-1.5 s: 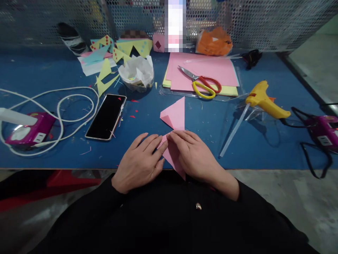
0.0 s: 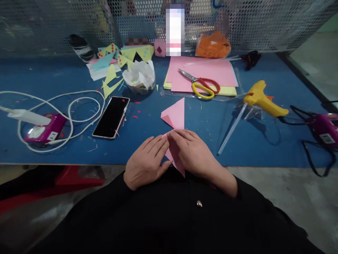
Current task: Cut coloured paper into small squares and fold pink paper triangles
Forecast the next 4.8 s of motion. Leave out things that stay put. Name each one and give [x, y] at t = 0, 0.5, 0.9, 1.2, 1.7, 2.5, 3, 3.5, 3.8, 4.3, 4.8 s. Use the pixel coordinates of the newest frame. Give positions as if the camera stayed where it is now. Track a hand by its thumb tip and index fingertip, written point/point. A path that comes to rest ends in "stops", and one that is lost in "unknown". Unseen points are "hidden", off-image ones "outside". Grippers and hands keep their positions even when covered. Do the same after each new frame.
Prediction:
folded pink paper with two triangular wings: [174, 131] [175, 129] [175, 127] [174, 128] [174, 129] [174, 130] [173, 129] [174, 128] [176, 129] [171, 117] [171, 117]
left hand: [171, 160]/[171, 143] [181, 167]/[175, 136] [182, 168]/[174, 136] [177, 168]/[173, 143] [178, 165]/[175, 140] [176, 166]/[172, 141] [167, 140]/[162, 135] [169, 137]/[162, 139] [163, 123]/[163, 127] [154, 105]/[162, 95] [169, 124]/[165, 116]
right hand: [182, 146]/[169, 135] [186, 144]/[175, 128] [182, 145]/[171, 129] [182, 145]/[172, 130] [182, 145]/[171, 131] [183, 145]/[173, 131] [182, 142]/[172, 129] [182, 144]/[174, 127] [191, 137]/[185, 121] [257, 111]/[269, 85] [261, 108]/[259, 104]

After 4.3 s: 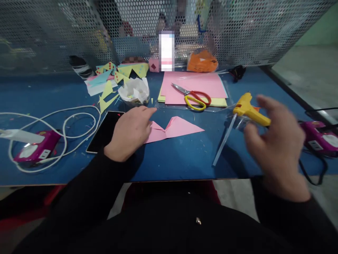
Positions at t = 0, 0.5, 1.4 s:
left hand: [149, 119]/[156, 109] [164, 137]/[160, 128] [168, 124]/[168, 123]
right hand: [246, 124]/[253, 100] [251, 119]/[249, 114] unknown

